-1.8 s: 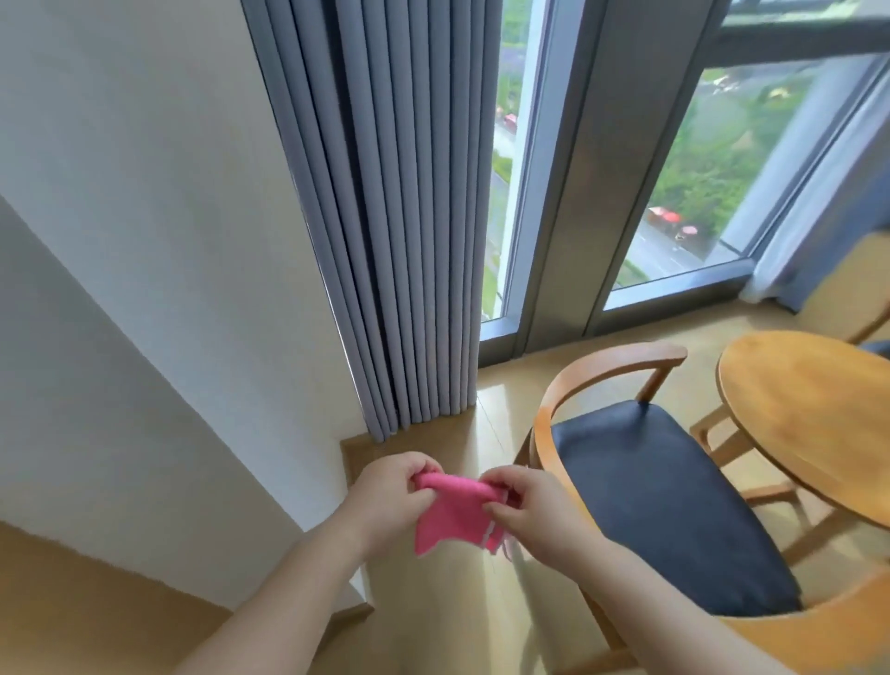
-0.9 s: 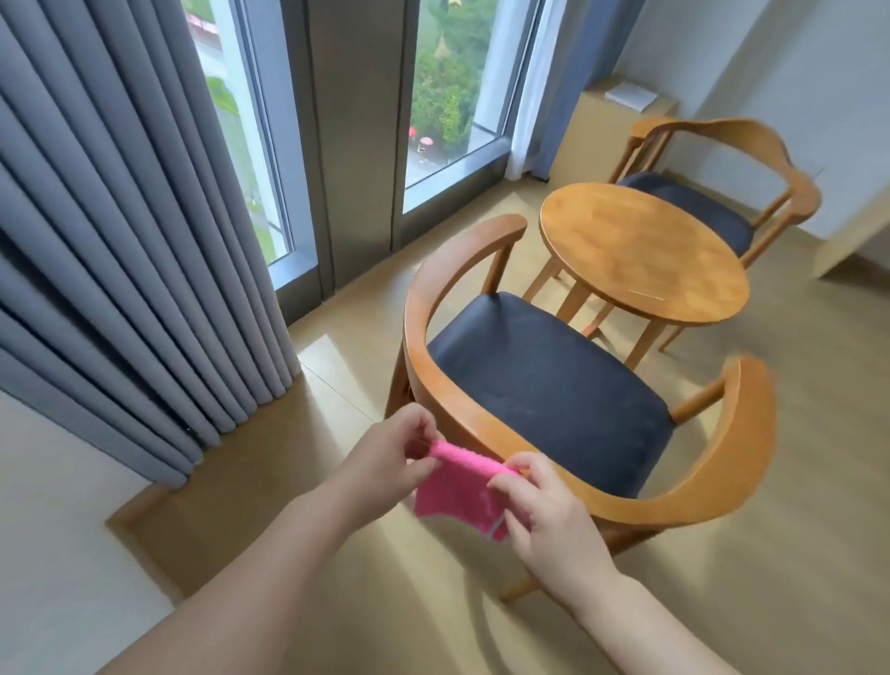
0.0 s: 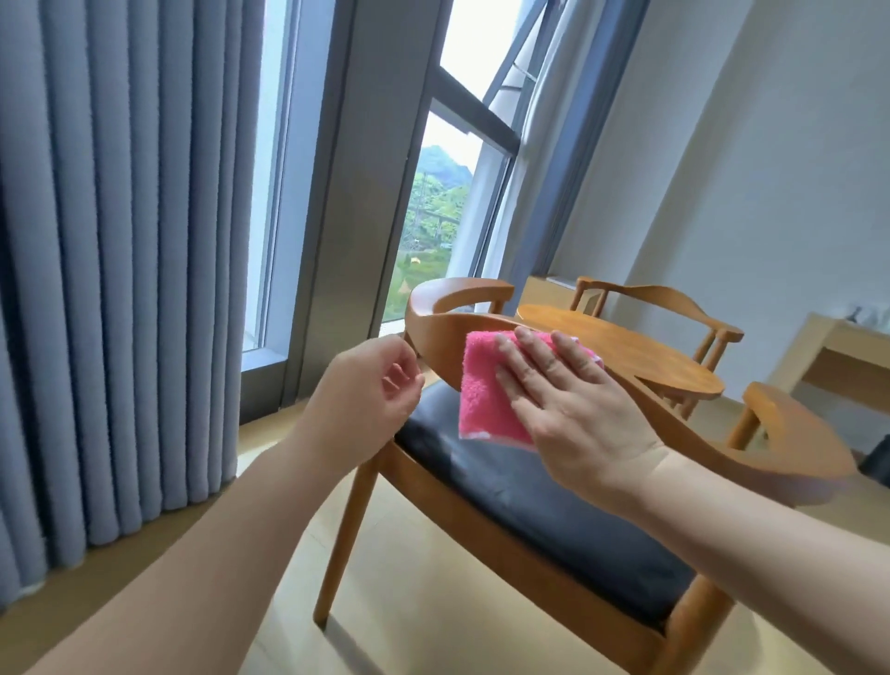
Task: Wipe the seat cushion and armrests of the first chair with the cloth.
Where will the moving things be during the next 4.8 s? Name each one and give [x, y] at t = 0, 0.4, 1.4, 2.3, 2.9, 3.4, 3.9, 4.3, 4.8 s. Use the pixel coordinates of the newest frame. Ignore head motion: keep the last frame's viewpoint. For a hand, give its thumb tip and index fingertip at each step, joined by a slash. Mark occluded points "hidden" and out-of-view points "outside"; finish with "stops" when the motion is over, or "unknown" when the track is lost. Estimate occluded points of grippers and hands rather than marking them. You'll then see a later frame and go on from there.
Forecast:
pink cleaning cloth: [506, 384] [473, 372] [407, 334] [692, 477] [679, 453] [481, 387] [396, 344] [378, 345] [379, 378]
left hand: [425, 380]/[418, 380] [351, 436]/[357, 430] [324, 421]/[333, 420] [485, 500]/[460, 520] [444, 484]/[428, 501] [351, 449]/[337, 475] [294, 437]/[277, 469] [280, 422]/[281, 433] [291, 448]/[297, 451]
right hand: [538, 396]/[506, 352] [477, 400]/[458, 339] [394, 359]/[388, 306] [673, 498]/[691, 444] [657, 487]/[684, 423] [480, 421]/[462, 358] [398, 362]/[393, 318] [384, 357]/[384, 322] [370, 393]/[367, 359]

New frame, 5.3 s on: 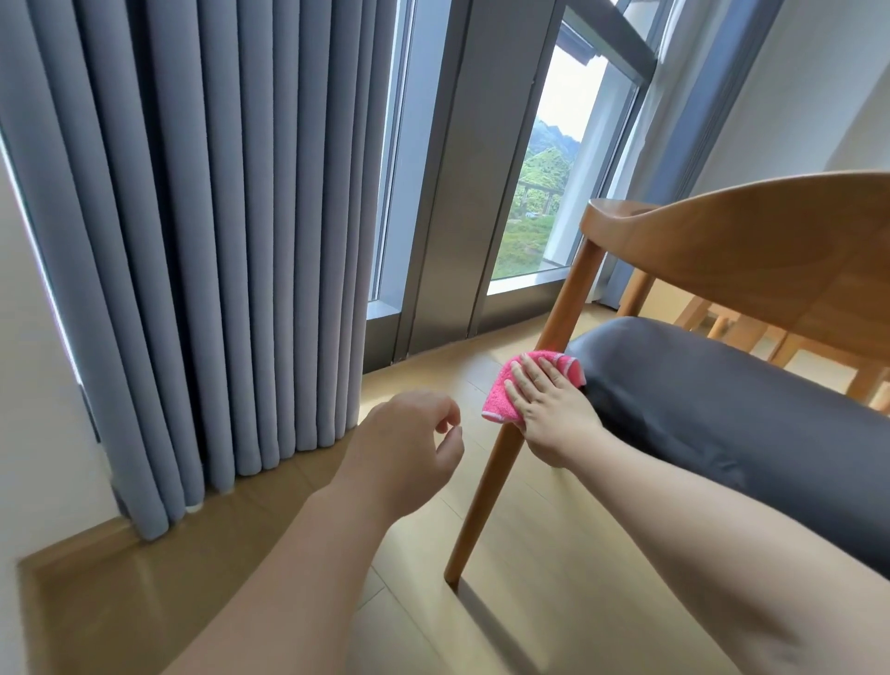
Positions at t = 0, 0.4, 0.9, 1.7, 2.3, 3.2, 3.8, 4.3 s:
pink cleaning cloth: [521, 385] [530, 358] [554, 292] [521, 405] [562, 444] [822, 640] outside outside
left hand: [461, 421]/[465, 420] [462, 417]/[465, 422] [465, 411]/[469, 418] [463, 420]/[468, 422] [492, 440]/[494, 449] [732, 616]/[719, 618] outside/[761, 672] [691, 614]/[683, 617]
right hand: [514, 414]/[504, 372] [523, 376]/[513, 341] [556, 309]/[542, 273] [519, 439]/[497, 398] [556, 489]/[536, 431] outside/[793, 634] outside outside

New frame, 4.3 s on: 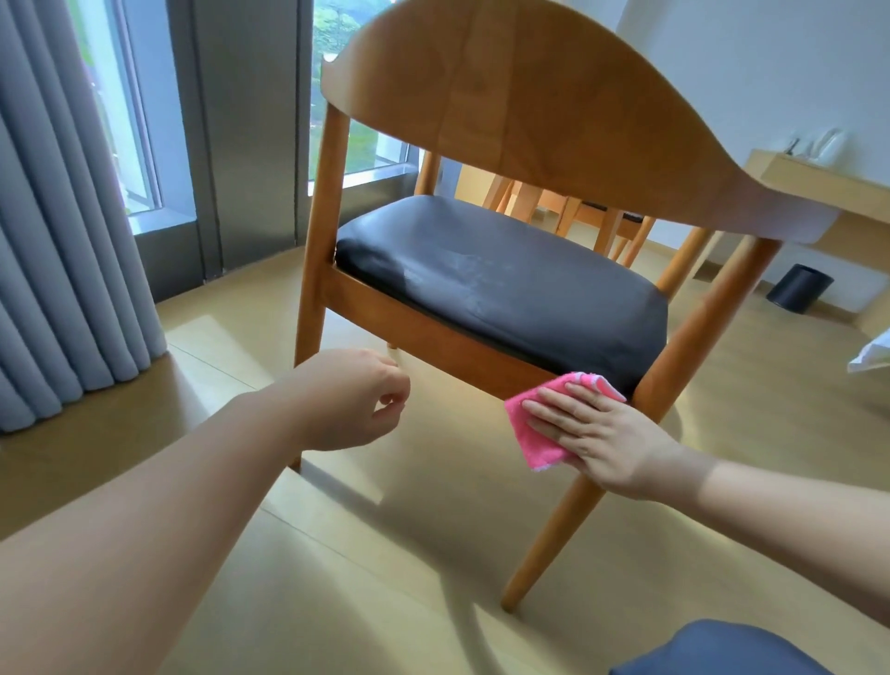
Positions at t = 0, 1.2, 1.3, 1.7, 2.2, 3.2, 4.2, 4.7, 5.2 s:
pink cleaning cloth: [551, 418] [324, 299] [324, 299] [352, 320] [463, 368] [543, 426] hidden hidden outside
left hand: [405, 401]/[404, 407] [239, 364]/[238, 376] [240, 366]/[238, 378] [275, 367]/[276, 377] [412, 377]/[407, 389] [446, 413]/[459, 382] unknown
right hand: [557, 450]/[534, 423] [322, 322]/[300, 286] [323, 321]/[300, 289] [354, 346]/[326, 314] [473, 399]/[444, 375] [568, 425]/[539, 426] unknown

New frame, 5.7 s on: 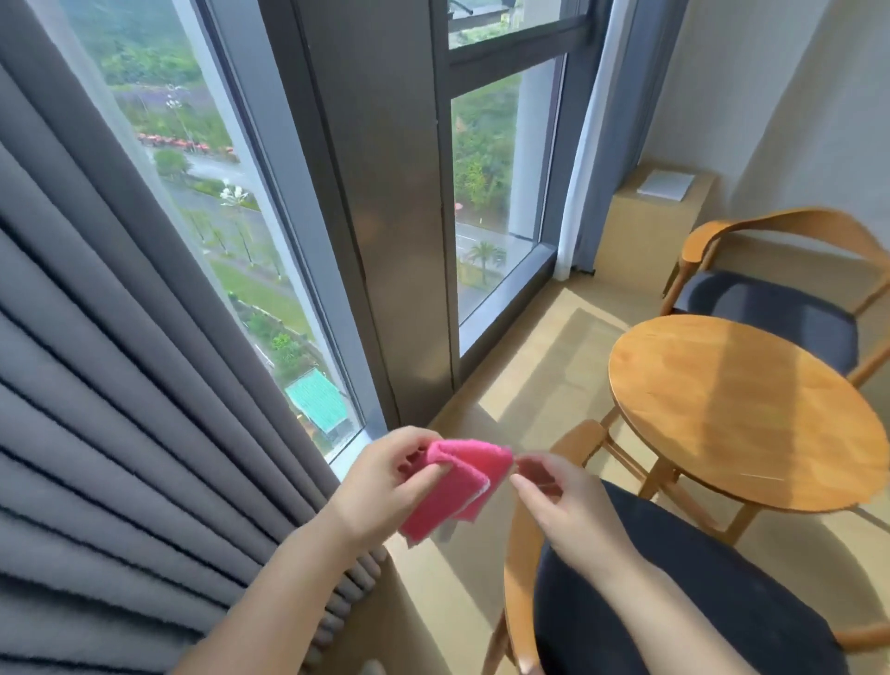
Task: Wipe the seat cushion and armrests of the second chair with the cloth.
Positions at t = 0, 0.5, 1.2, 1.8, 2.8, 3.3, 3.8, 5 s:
pink cleaning cloth: [455, 486] [400, 310] [529, 200] [650, 261] [549, 401] [453, 472] [436, 556] [491, 581]
left hand: [450, 463]/[454, 454] [403, 293]/[406, 289] [537, 192]/[540, 187] [661, 267]/[661, 267] [544, 393]/[552, 431] [462, 477]/[445, 485] [445, 564]/[438, 569] [505, 525]/[501, 531]
right hand: [514, 479]/[506, 472] [484, 349]/[481, 343] [604, 275]/[601, 271] [641, 258]/[661, 266] [515, 406]/[534, 389] [449, 470]/[447, 496] [424, 563]/[429, 561] [489, 579]/[493, 577]

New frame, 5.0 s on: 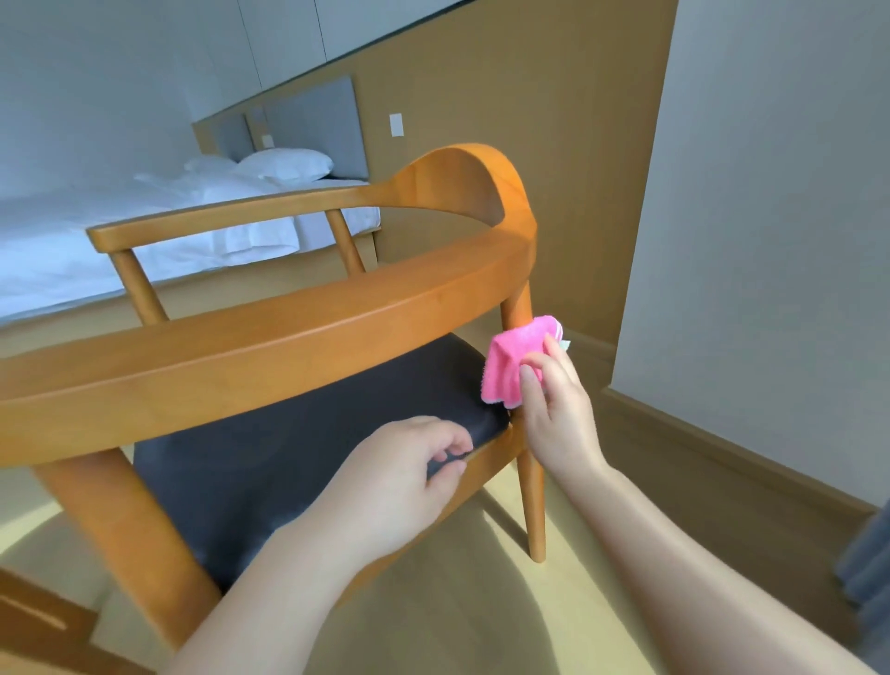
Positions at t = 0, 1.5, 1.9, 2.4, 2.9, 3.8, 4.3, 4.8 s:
pink cleaning cloth: [519, 359] [525, 418] [512, 387] [511, 298] [524, 420] [392, 532] [303, 601] [451, 478]
left hand: [462, 457]/[478, 444] [462, 489]/[476, 479] [446, 500]/[461, 487] [410, 532]/[427, 513] [326, 635]/[354, 601] [228, 660]/outside outside [236, 649]/outside
right hand: [521, 367]/[513, 374] [518, 406]/[530, 383] [507, 374]/[521, 347] [515, 282]/[513, 262] [521, 417]/[540, 396] [355, 565]/[408, 514] [258, 655]/[315, 579] [429, 487]/[476, 457]

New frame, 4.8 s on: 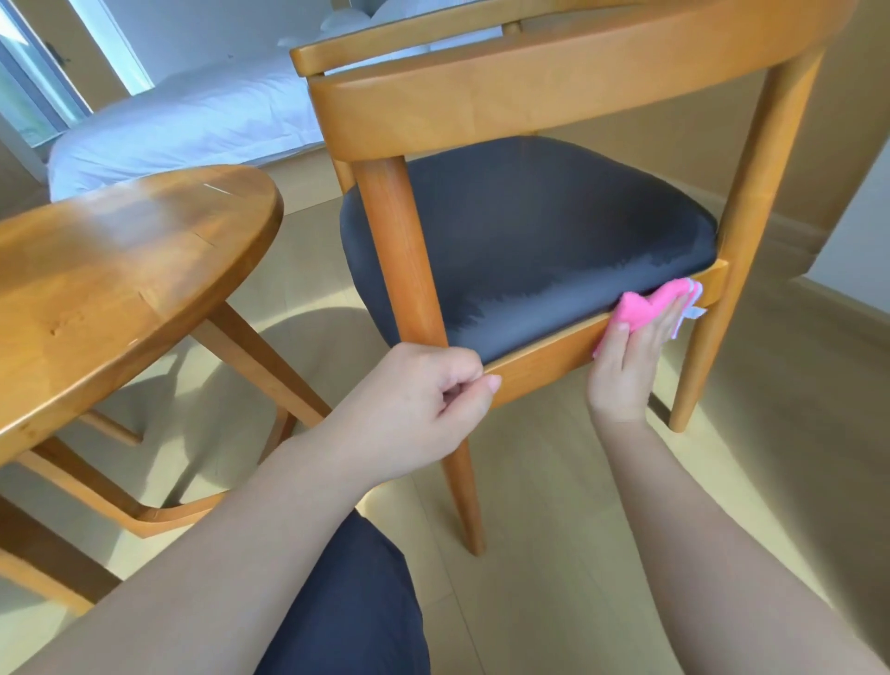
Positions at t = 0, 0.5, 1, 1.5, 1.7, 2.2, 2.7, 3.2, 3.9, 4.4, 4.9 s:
pink cleaning cloth: [654, 306] [715, 284] [607, 336] [502, 385] [548, 363] [707, 287] [525, 352] [439, 356] [425, 302] [447, 390] [399, 239]
left hand: [492, 374]/[453, 409] [506, 375]/[467, 407] [453, 358]/[416, 394] [456, 370]/[422, 403] [470, 370]/[431, 402] [483, 378]/[448, 410] [416, 386]/[375, 419] [349, 323]/[345, 350] [375, 333]/[351, 368] [376, 339]/[359, 374] [378, 339]/[360, 373]
right hand: [631, 310]/[684, 290] [699, 282]/[726, 267] [574, 349]/[630, 325] [467, 412]/[516, 368] [518, 379]/[566, 341] [692, 285]/[735, 265] [500, 382]/[535, 331] [433, 394]/[400, 347] [435, 345]/[382, 307] [485, 416]/[418, 396] [417, 276]/[361, 229]

